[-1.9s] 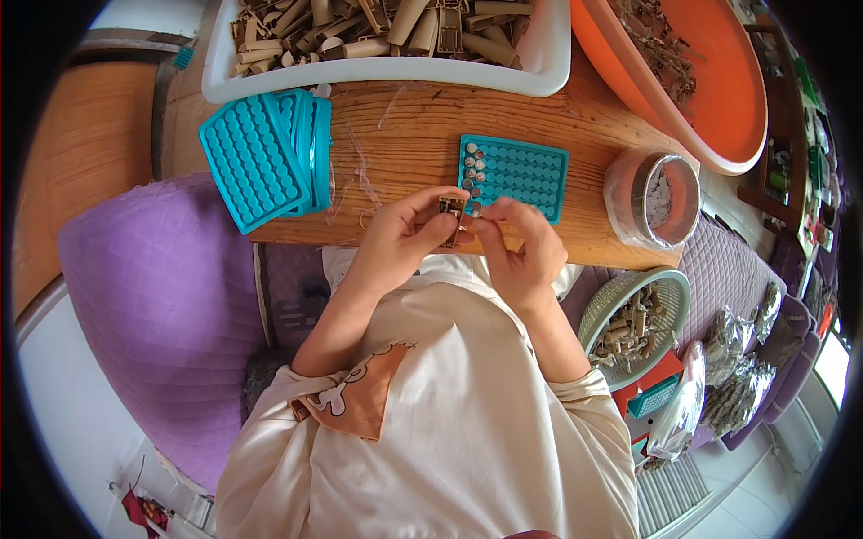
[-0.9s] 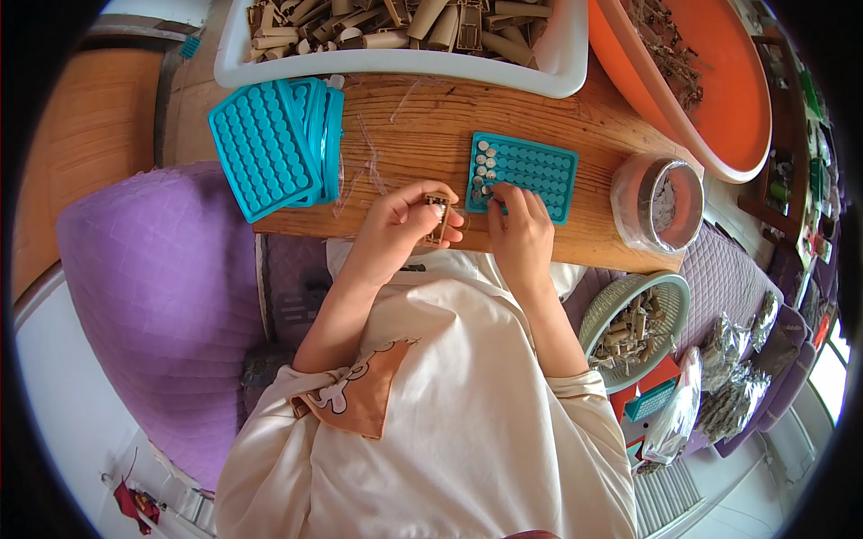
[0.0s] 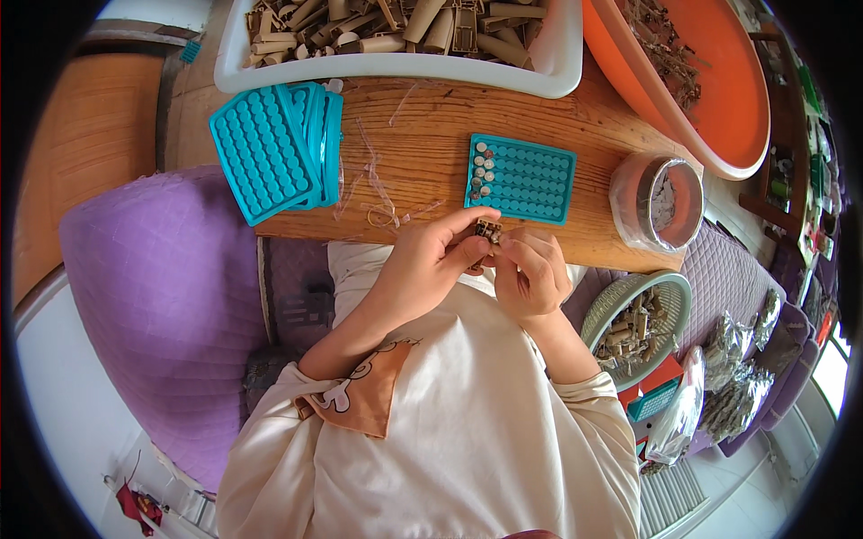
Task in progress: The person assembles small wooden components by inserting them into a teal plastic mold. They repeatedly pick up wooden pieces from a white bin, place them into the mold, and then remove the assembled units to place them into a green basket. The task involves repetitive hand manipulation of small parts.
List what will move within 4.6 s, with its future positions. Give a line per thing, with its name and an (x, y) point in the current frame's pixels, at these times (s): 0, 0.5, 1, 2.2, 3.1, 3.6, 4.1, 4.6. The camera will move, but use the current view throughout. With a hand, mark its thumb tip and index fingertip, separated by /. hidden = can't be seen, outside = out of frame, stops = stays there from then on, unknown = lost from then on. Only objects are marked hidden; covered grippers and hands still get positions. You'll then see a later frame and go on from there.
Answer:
tan plastic casing half with circuit: (487, 236) (495, 244) (459, 224) (436, 212) (479, 170) (486, 171) (476, 182) (469, 181)
tan plastic casing cover: hidden hidden hidden outside (523, 174) (502, 175) (490, 183) (483, 182)
left hand: (488, 242)/(494, 217) (498, 256)/(499, 242) (465, 230)/(480, 221) (438, 209)/(451, 180) (467, 174)/(476, 134) (497, 193)/(489, 141) (490, 195)/(502, 165) (423, 145)/(489, 152)
right hand: (500, 238)/(509, 239) (510, 249)/(508, 200) (482, 137)/(474, 95) outside (534, 189)/(529, 157) (499, 198)/(512, 174) (465, 209)/(484, 187) (458, 206)/(488, 205)

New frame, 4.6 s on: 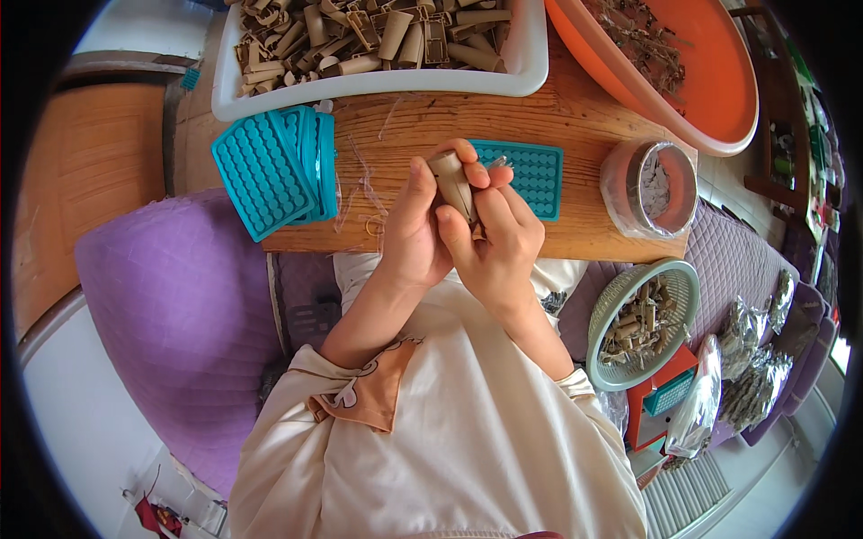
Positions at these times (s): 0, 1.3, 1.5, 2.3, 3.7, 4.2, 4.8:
tan plastic casing half with circuit: (448, 185) (487, 194) (488, 198) (503, 209) (509, 220) (507, 211) (543, 250)
tan plastic casing cover: (461, 185) (496, 194) (497, 197) (510, 208) (517, 221) (521, 213) (552, 251)
small clear plastic tab: hidden hidden hidden (670, 175) (531, 206) (532, 206) hidden
left hand: (400, 155)/(464, 155) (463, 174)/(495, 161) (466, 180)/(495, 165) (488, 189)/(511, 179) (503, 199)/(524, 190) (526, 230)/(525, 196) (573, 314)/(564, 212)
right hand: (442, 209)/(471, 206) (647, 171)/(653, 162) (646, 165)/(650, 161) (675, 175)/(671, 171) (539, 206)/(542, 205) (562, 196)/(559, 186) (546, 270)/(524, 241)

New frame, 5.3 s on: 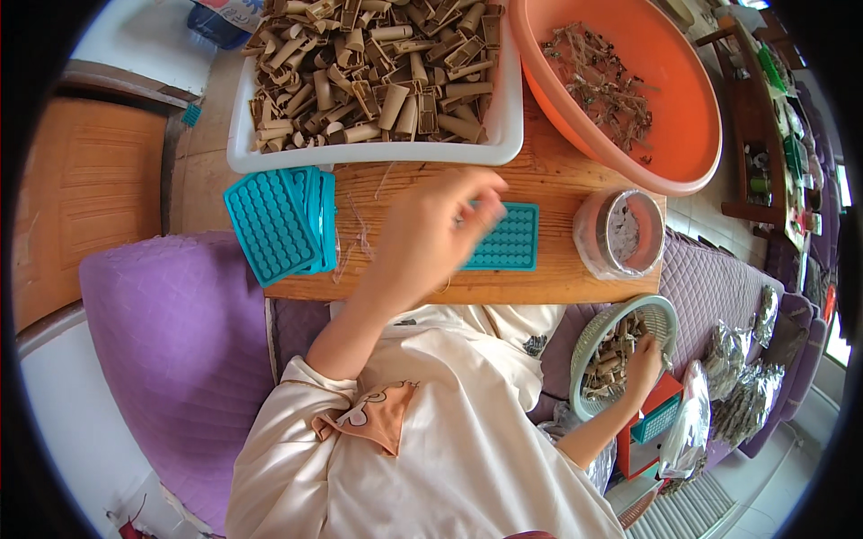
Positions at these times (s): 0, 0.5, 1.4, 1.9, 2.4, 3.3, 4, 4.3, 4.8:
tan plastic casing half: hidden hidden hidden hidden hidden (497, 224) (477, 235) (478, 236) (465, 231)
small circuit board with LED wire: hidden hidden hidden (672, 63) (659, 108) (575, 241) (546, 237) (560, 231) (596, 235)
small circuit board with bundled LED wire: hidden hidden hidden hidden (618, 97) (562, 229) (541, 214) (557, 213) (526, 236)
left hand: (497, 212)/(496, 191) (413, 107)/(430, 100) (420, 94)/(430, 68) (448, 93)/(432, 79) (462, 98)/(438, 64) (533, 231)/(533, 209) (512, 235)/(502, 232) (514, 237)/(503, 235) (503, 226)/(492, 228)
right hand: (642, 338)/(645, 339) (664, 145)/(660, 121) (596, 16)/(596, 8) (701, 47)/(690, 44) (714, 88)/(702, 81) (616, 161)/(586, 159) (570, 254)/(548, 230) (581, 240)/(567, 233) (611, 241)/(596, 239)

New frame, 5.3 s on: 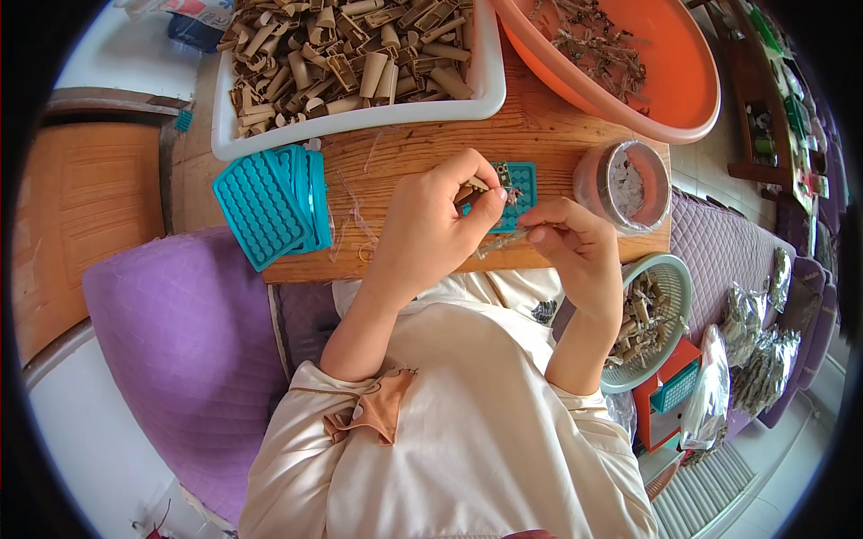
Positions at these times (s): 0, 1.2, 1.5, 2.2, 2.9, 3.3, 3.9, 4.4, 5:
tan plastic casing half: (471, 190) (448, 192) (449, 192) (451, 193) (425, 167) (435, 196) (460, 266) (448, 261) (452, 243)
small circuit board with LED wire: (510, 239) (505, 212) (500, 231) (529, 213) (574, 217) (549, 260) (507, 260) (490, 257) (490, 247)
small circuit board with bundled LED wire: (506, 185) (496, 182) (495, 194) (491, 214) (466, 137) (454, 143) stops
left hand: (500, 190)/(490, 190) (493, 186)/(482, 183) (478, 171)/(504, 181) (479, 184)/(491, 202) (453, 146)/(449, 142) (482, 205)/(469, 175) (509, 271)/(499, 247) (502, 278)/(481, 246) (494, 262)/(470, 224)
right hand: (528, 234)/(524, 224) (518, 205)/(510, 190) (521, 208)/(513, 202) (553, 202)/(548, 192) (579, 234)/(598, 199) (539, 270)/(571, 231) (497, 265)/(515, 239) (486, 270)/(504, 245) (501, 259)/(512, 248)

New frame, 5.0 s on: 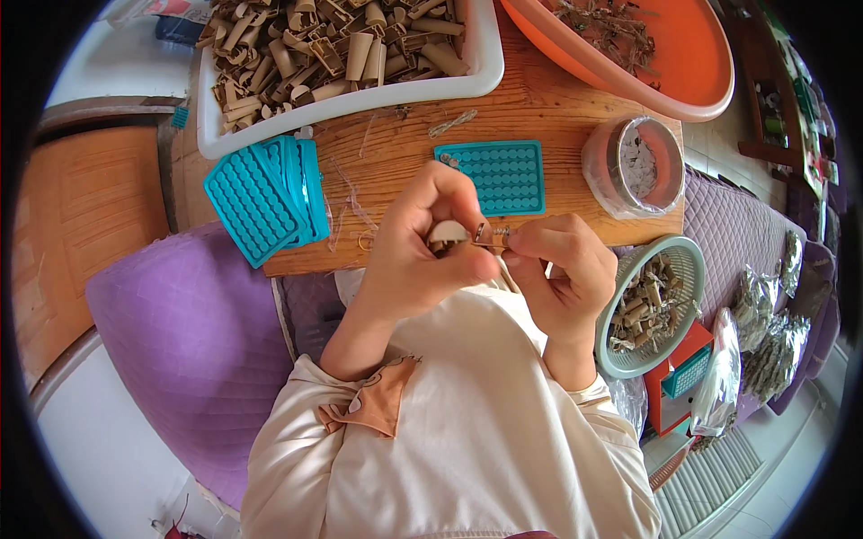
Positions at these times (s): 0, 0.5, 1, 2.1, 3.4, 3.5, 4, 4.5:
tan plastic casing half: (448, 236) (468, 202) (461, 198) (462, 192) (423, 221) (424, 221) (416, 227) (435, 237)
small circuit board with LED wire: (491, 239) (479, 209) (464, 197) (462, 189) (422, 211) (420, 212) (414, 214) hidden
left hand: (494, 257)/(468, 212) (449, 219)/(467, 166) (453, 202)/(458, 154) (445, 187)/(463, 157) (423, 215)/(428, 190) (429, 213)/(433, 193) (418, 214)/(429, 198) (440, 230)/(450, 213)
right hand: (504, 249)/(515, 239) (490, 227)/(500, 218) (485, 224)/(494, 207) (488, 214)/(494, 162) (440, 208)/(439, 196) (437, 217)/(435, 204) (462, 181)/(460, 168) (458, 233)/(459, 225)

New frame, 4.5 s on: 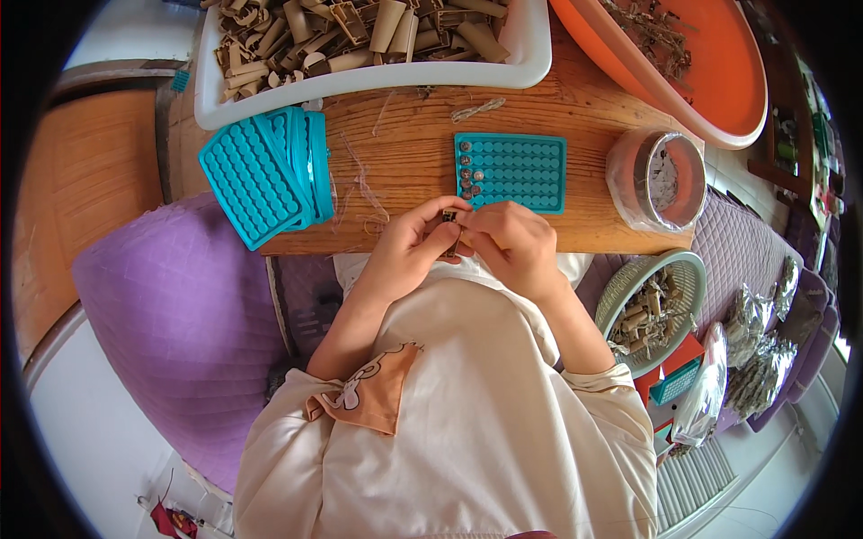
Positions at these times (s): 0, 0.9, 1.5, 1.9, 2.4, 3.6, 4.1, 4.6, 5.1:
tan plastic casing half: (449, 229) (465, 251) (473, 255) (468, 247) (459, 239) (410, 210) (457, 198) (400, 126) (463, 168)
tan plastic casing cover: hidden hidden hidden hidden hidden outside (556, 78) (534, 88) (513, 162)
small circuit board with LED wire: hidden hidden hidden hidden hidden hidden (458, 193) (400, 122) (474, 171)
left hand: (456, 222)/(467, 205) (467, 252)/(480, 233) (475, 265)/(484, 239) (472, 264)/(481, 233) (468, 248)/(482, 235) (419, 217)/(435, 190) (446, 181)/(475, 156) (375, 129)/(378, 84) (470, 201)/(451, 120)
right hand: (474, 227)/(478, 220) (481, 253)/(492, 252) (487, 260)/(503, 265) (488, 255)/(492, 245) (488, 219)/(470, 175) outside (565, 90)/(568, 64) (546, 106)/(551, 77) (519, 189)/(517, 149)

